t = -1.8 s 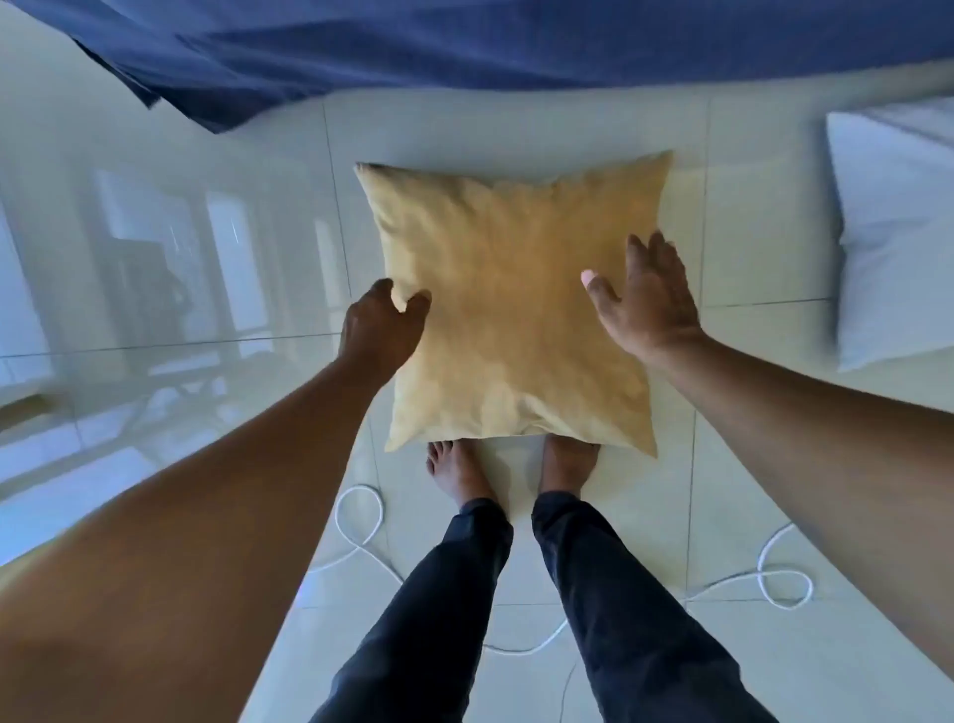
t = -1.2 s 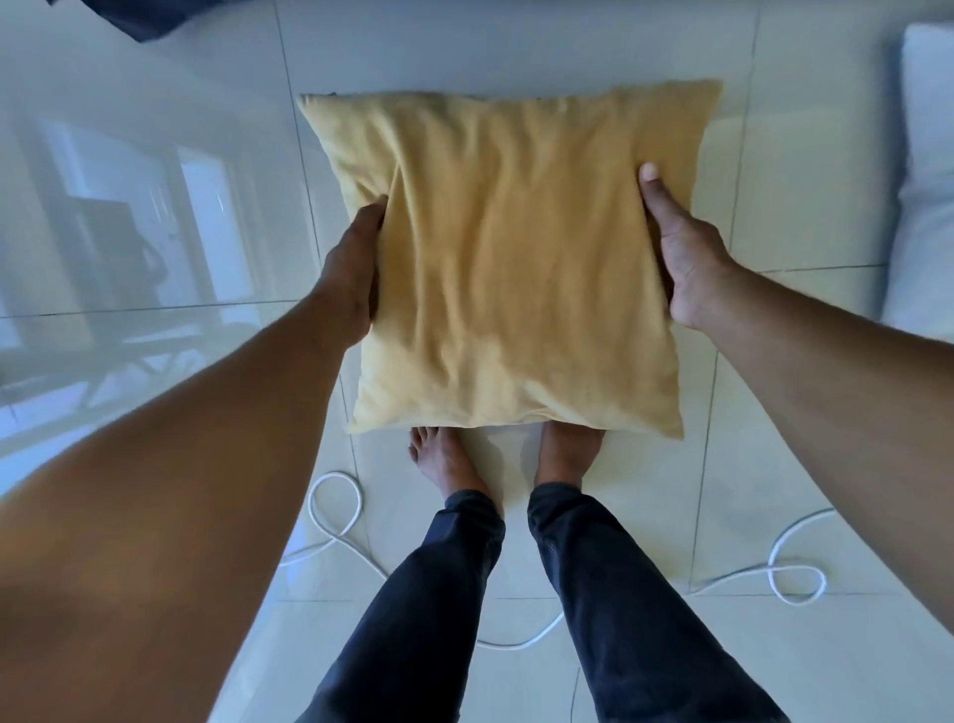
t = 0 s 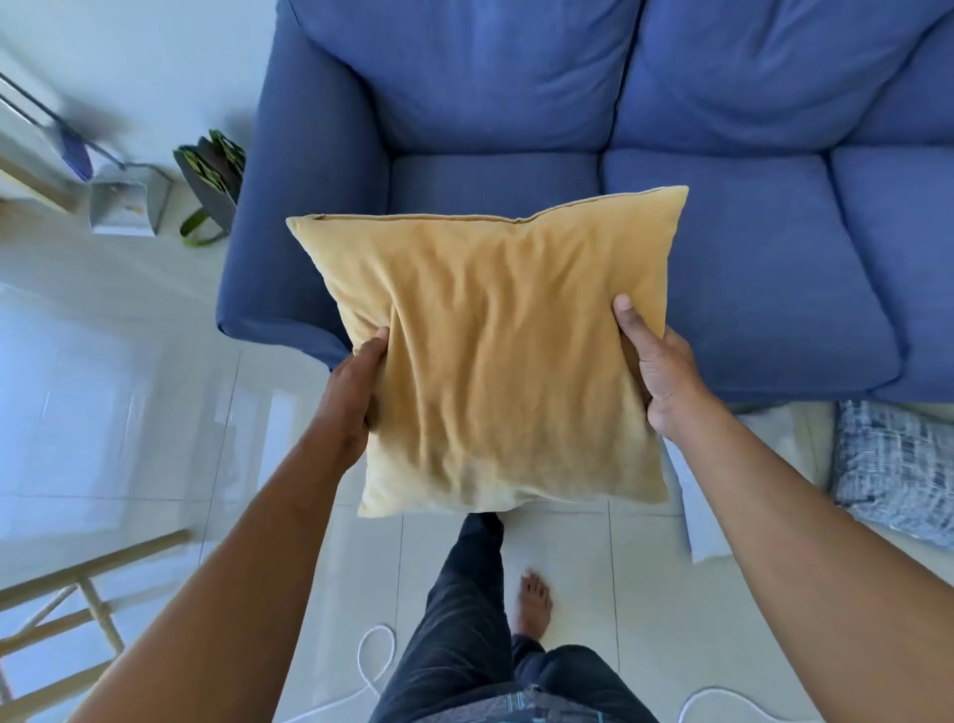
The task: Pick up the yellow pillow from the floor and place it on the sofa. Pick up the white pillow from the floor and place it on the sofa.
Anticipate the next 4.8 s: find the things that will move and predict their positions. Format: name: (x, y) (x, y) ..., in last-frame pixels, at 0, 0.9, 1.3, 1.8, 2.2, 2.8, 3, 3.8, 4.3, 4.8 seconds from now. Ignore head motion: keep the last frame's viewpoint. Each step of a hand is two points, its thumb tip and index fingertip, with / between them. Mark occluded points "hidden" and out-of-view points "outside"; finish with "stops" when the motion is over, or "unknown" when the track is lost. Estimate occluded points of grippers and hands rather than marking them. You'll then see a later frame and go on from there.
yellow pillow: (507, 355) (492, 146) (491, 105) (491, 124) (487, 114) (484, 130) stops
left hand: (391, 328)/(403, 340) (387, 76)/(382, 83) (394, 52)/(386, 34) (403, 54)/(398, 52) outside outside outside (783, 163)/(783, 127) outside outside
right hand: (616, 296)/(612, 306) outside/(587, 38) outside outside/(568, 12) outside outside outside/(612, 5) (859, 228)/(911, 239) outside outside

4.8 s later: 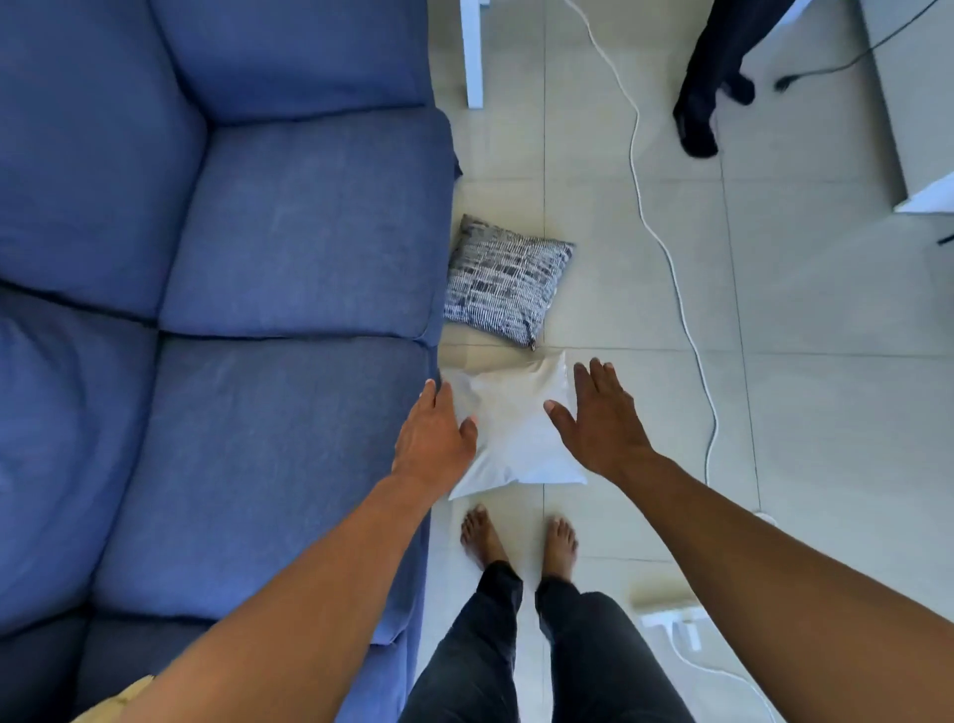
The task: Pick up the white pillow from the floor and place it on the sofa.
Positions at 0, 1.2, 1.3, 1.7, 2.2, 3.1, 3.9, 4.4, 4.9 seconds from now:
white pillow: (511, 426) (515, 419) (519, 412) (539, 388) (485, 369) (238, 431) (138, 453) (135, 469) (117, 475)
left hand: (468, 416)/(439, 378) (480, 394)/(471, 405) (483, 391)/(475, 398) (483, 364)/(474, 368) (392, 365)/(387, 368) outside/(8, 537) outside outside outside
right hand: (551, 401)/(583, 366) (538, 382)/(554, 397) (548, 377)/(561, 390) (577, 327)/(589, 347) (528, 282)/(543, 304) (48, 356)/(114, 356) outside/(17, 377) outside outside

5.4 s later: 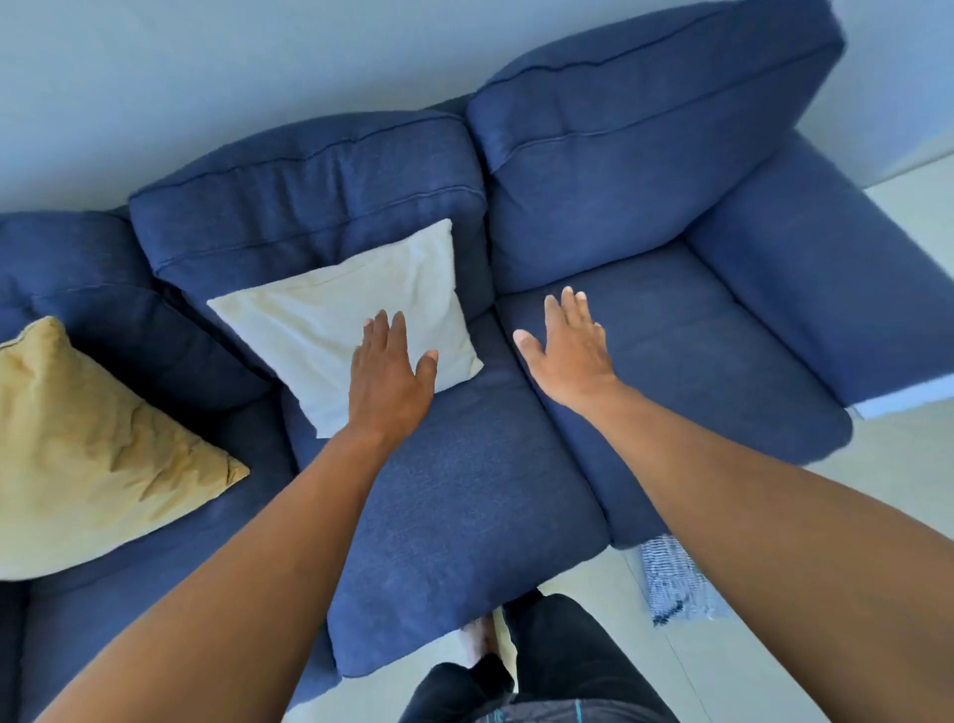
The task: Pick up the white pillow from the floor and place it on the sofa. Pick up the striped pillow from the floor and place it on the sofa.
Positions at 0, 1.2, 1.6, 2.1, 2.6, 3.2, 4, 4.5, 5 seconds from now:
black-and-white striped pillow: (678, 581) (678, 581) (678, 581) (708, 547) (754, 569) (938, 560) (801, 325) (685, 251) (636, 234)
left hand: (425, 351)/(391, 314) (895, 544)/(883, 490) (797, 531)/(786, 498) (720, 498)/(697, 484) (772, 517)/(740, 509) (948, 484)/(920, 480) (764, 288)/(740, 287) (655, 244)/(624, 243) (608, 236)/(578, 242)
right hand: (523, 331)/(555, 299) outside (836, 583)/(860, 598) (748, 571)/(758, 602) (824, 595)/(816, 613) outside (894, 305)/(899, 299) (762, 229)/(769, 210) (703, 205)/(710, 195)

